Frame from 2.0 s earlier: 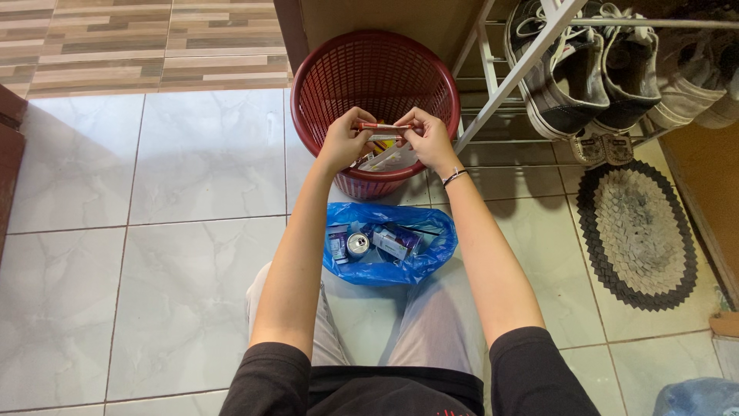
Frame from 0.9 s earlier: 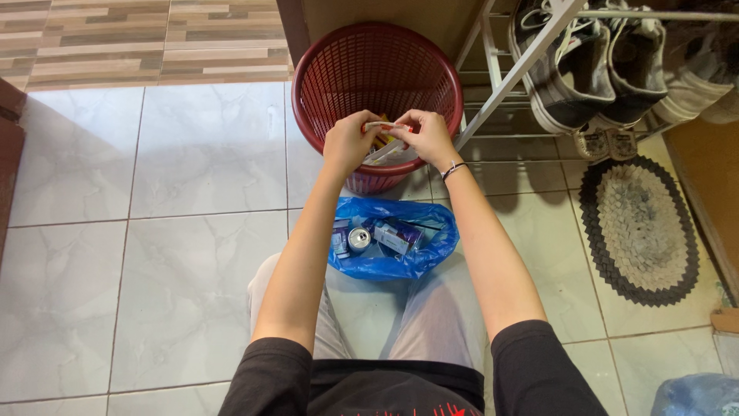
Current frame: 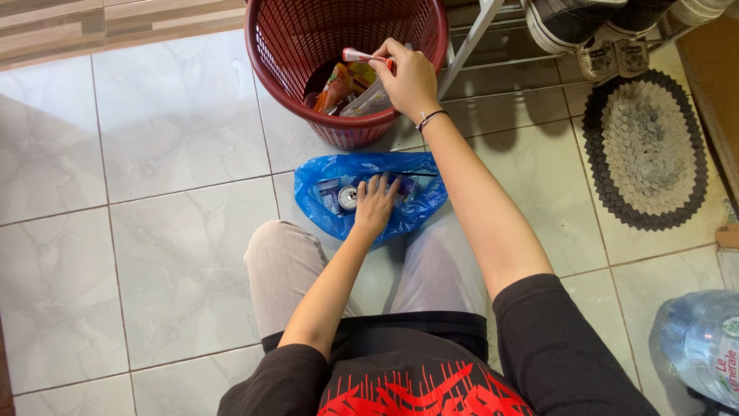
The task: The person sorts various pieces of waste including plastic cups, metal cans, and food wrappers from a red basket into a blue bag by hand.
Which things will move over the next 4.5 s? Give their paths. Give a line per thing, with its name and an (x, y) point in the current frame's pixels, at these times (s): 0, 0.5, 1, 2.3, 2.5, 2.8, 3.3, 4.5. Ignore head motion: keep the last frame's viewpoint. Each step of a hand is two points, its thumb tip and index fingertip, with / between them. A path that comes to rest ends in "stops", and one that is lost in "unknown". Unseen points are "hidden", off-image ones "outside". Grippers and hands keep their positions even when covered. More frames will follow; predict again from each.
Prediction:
red and white wrapper: (367, 58) (415, 154) (424, 193) (382, 193) (379, 191) (380, 194) (380, 198) (370, 185)
clear plastic cup with purple label: (396, 187) (384, 189) (391, 194) (376, 190) (376, 192) (376, 192) (376, 190) (367, 183)
left hand: (388, 196)/(397, 175) (383, 217)/(392, 197) (388, 212)/(393, 177) (377, 208)/(362, 174) (377, 207)/(363, 175) (375, 209)/(364, 175) (376, 210)/(363, 176) (371, 201)/(354, 170)
right hand: (371, 61)/(377, 60) (419, 163)/(421, 164) (427, 198)/(431, 200) (388, 197)/(390, 195) (380, 201)/(381, 198) (383, 195)/(380, 191) (376, 203)/(379, 198) (368, 197)/(369, 182)

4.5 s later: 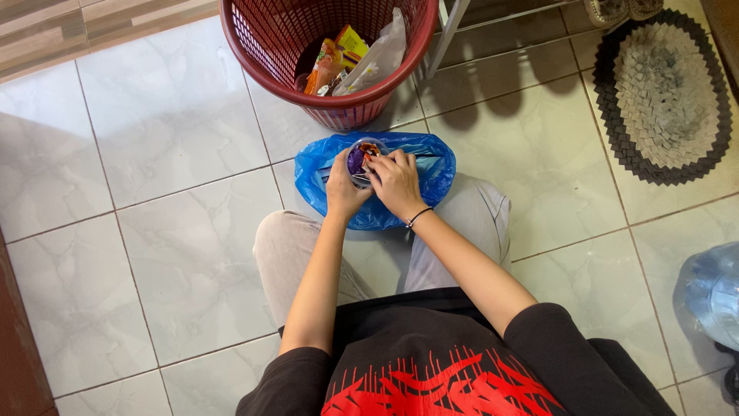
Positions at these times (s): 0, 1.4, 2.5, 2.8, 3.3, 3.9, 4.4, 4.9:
clear plastic cup with purple label: (365, 162) (393, 165) (393, 183) stops
red plastic basket: (330, 42) (330, 42) (330, 42) (330, 42) (337, 37) (388, 111) (394, 112) (396, 110)
blue plastic bag: (374, 180) (372, 180) (375, 182) (378, 185) (383, 192) (400, 186) stops
left hand: (373, 179)/(351, 148) (392, 183)/(388, 148) (410, 230)/(399, 229) (357, 180)/(334, 164) (341, 122)/(327, 117) (366, 199)/(363, 189) (372, 197)/(370, 191) (374, 197)/(375, 191)
right hand: (368, 176)/(368, 160) (442, 170)/(455, 132) (445, 178)/(449, 151) (436, 177)/(453, 150) (440, 178)/(453, 158) (475, 167)/(492, 146) (343, 140)/(326, 124) (334, 82)/(333, 83)

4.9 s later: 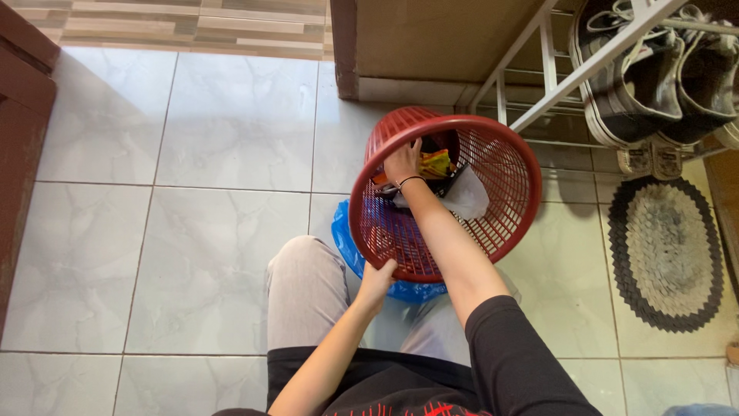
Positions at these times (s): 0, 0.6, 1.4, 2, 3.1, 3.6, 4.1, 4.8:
red plastic basket: (441, 193) (442, 195) (430, 131) (451, 108) stops
crumpled white paper scrap: hidden hidden (441, 155) (436, 131) stops
left hand: (394, 262)/(396, 256) (395, 262)/(395, 253) (400, 194)/(351, 179) (437, 144)/(426, 144) (425, 130)/(421, 129) stops
right hand: (389, 152)/(386, 153) (372, 161)/(388, 140) (452, 163)/(448, 141) (447, 130)/(442, 124) (448, 134)/(480, 81) (453, 126)/(465, 98) (455, 117)/(455, 119) (459, 113)/(464, 116)

